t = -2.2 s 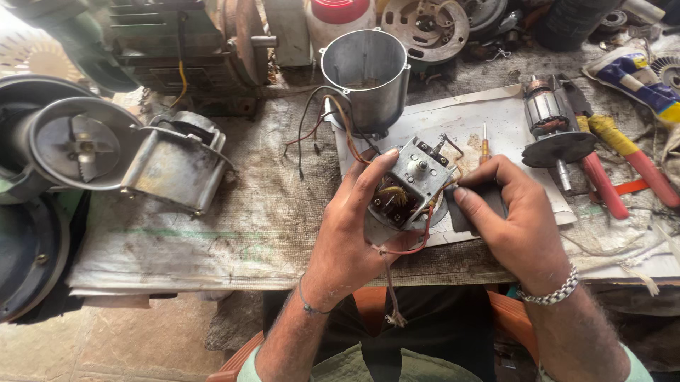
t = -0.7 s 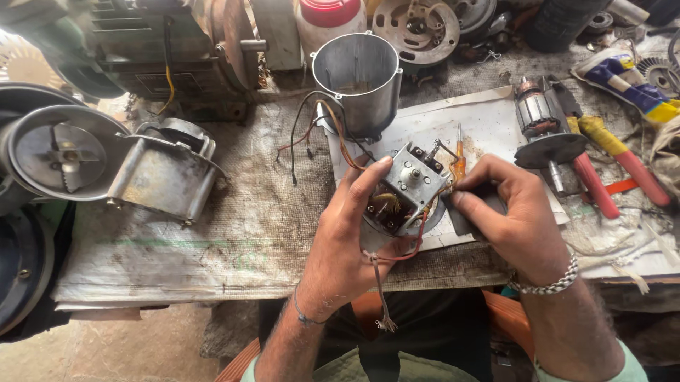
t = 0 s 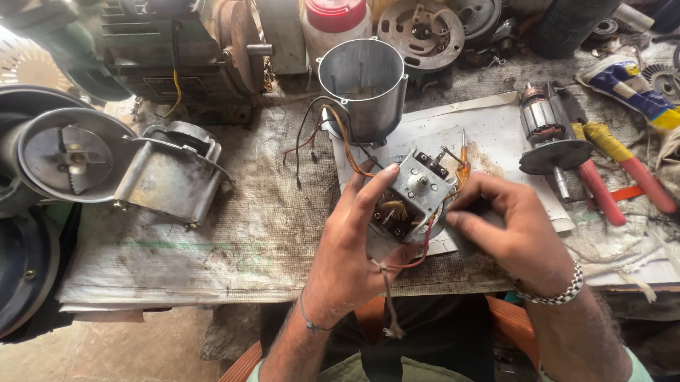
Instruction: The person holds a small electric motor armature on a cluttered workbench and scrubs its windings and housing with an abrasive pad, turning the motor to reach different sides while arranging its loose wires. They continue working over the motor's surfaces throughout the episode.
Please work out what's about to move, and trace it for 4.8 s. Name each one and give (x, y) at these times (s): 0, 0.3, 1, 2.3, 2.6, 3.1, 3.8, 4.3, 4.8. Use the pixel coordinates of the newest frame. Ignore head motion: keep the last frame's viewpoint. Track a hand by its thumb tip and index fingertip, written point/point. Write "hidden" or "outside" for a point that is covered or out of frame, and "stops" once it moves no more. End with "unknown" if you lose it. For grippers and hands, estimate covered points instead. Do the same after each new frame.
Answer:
dark gray abrasive pad: (471, 225) (472, 220) (472, 216) (463, 229) (466, 218) (466, 215) (475, 219) (477, 212) (479, 219)
right hand: (453, 222)/(456, 216) (461, 217)/(465, 213) (457, 235)/(461, 198) (455, 253)/(447, 225) (454, 239)/(453, 213) (457, 236)/(456, 208) (471, 245)/(461, 218) (472, 239)/(464, 210) (469, 245)/(472, 213)

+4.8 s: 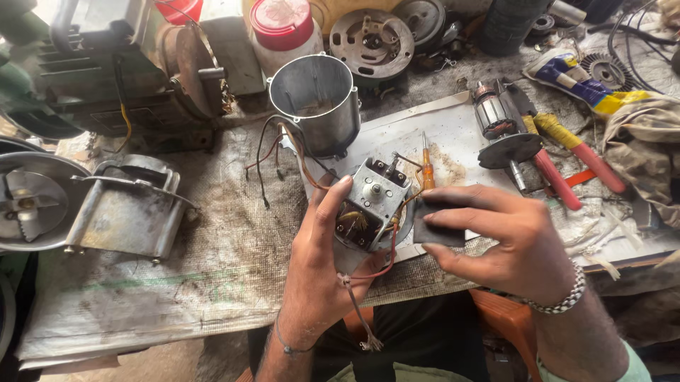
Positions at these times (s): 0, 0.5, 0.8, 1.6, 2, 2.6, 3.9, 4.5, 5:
dark gray abrasive pad: (439, 222) (433, 222) (428, 215) (433, 216) (430, 212) (434, 216) (428, 238) (418, 263) (423, 256)
right hand: (433, 248)/(432, 217) (432, 250)/(413, 213) (433, 239)/(411, 212) (440, 236)/(417, 211) (450, 233)/(417, 206) (445, 232)/(418, 211) (437, 259)/(414, 236) (433, 283)/(405, 259) (434, 278)/(405, 253)

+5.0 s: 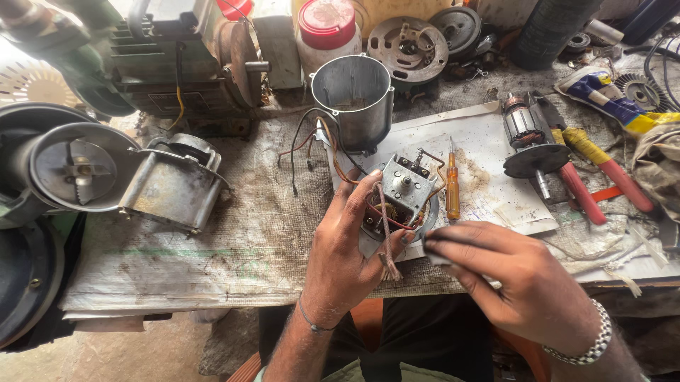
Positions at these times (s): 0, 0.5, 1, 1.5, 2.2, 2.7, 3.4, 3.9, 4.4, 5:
dark gray abrasive pad: (445, 248) (454, 244) (452, 236) (453, 245) (447, 255) (452, 245) (460, 236) (448, 255) (441, 262) (440, 261)
right hand: (454, 271)/(429, 244) (462, 266)/(438, 240) (464, 259)/(446, 230) (459, 267)/(440, 239) (458, 283)/(434, 252) (463, 272)/(443, 240) (468, 262)/(452, 226) (447, 276)/(433, 236) (445, 284)/(431, 250) (449, 279)/(433, 251)

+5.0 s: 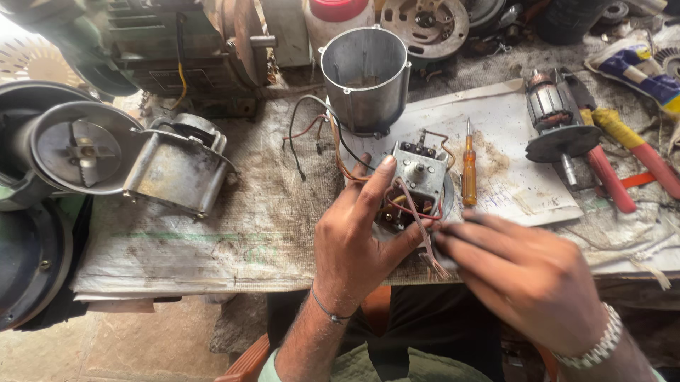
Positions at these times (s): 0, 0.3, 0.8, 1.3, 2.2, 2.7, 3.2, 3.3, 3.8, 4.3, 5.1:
dark gray abrasive pad: (456, 250) (455, 239) (454, 250) (460, 233) (462, 222) (463, 230) (465, 240) (470, 228) (468, 224) (465, 234) (470, 208)
left hand: (428, 226)/(388, 157) (428, 226)/(388, 157) (426, 224)/(388, 155) (429, 229)/(388, 158) (430, 228)/(387, 159) (430, 229)/(387, 157) (431, 241)/(386, 158) (434, 242)/(386, 159) (431, 235)/(386, 157) stops
right hand: (465, 269)/(450, 240) (455, 258)/(438, 230) (463, 267)/(445, 236) (473, 247)/(449, 221) (482, 235)/(452, 213) (480, 248)/(452, 225) (483, 250)/(451, 225) (496, 242)/(460, 211) (494, 238)/(458, 210) (487, 239)/(454, 218) (500, 217)/(463, 192)

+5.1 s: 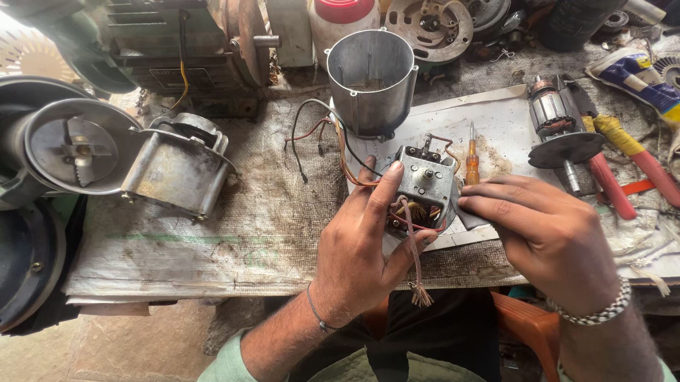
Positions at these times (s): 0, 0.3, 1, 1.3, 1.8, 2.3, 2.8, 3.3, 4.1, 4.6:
dark gray abrasive pad: (476, 213) (479, 221) (477, 210) (476, 216) (479, 223) (481, 225) (482, 224) (478, 242) (475, 246) (467, 249)
left hand: (435, 239)/(393, 162) (434, 240)/(392, 165) (443, 247)/(393, 161) (436, 247)/(393, 163) (431, 248)/(394, 164) (432, 248)/(394, 163) (434, 248)/(394, 163) (431, 247)/(392, 164) (420, 250)/(394, 163) (419, 249)/(393, 163)
right hand: (506, 223)/(469, 198) (498, 231)/(467, 211) (498, 217)/(465, 197) (490, 223)/(459, 203) (500, 233)/(463, 210) (511, 236)/(470, 207) (505, 241)/(466, 212) (496, 258)/(457, 231) (499, 261)/(454, 231) (495, 268)/(455, 237)

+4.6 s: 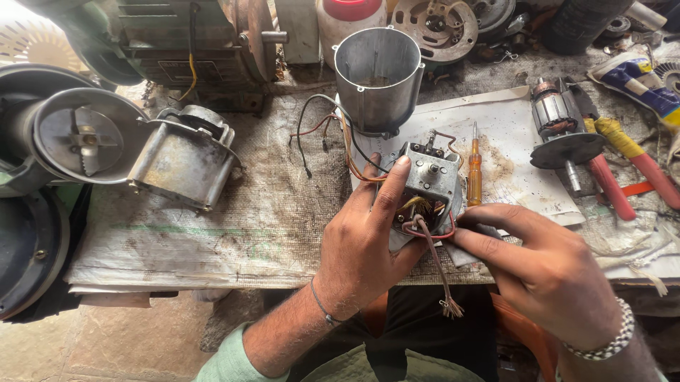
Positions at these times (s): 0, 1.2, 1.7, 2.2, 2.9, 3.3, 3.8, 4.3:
dark gray abrasive pad: (470, 244) (502, 219) (486, 222) (506, 223) (476, 259) (473, 253) (473, 261) (474, 253)
left hand: (422, 244)/(400, 157) (430, 245)/(381, 153) (434, 247)/(377, 156) (435, 246)/(373, 154) (425, 248)/(377, 153) (429, 243)/(375, 157) (427, 256)/(385, 155) (434, 244)/(390, 156)
right hand: (497, 264)/(458, 232) (508, 229)/(493, 200) (475, 227)/(465, 206) (485, 225)/(490, 205) (497, 282)/(463, 248) (493, 266)/(459, 240) (491, 284)/(464, 250) (490, 276)/(463, 243)

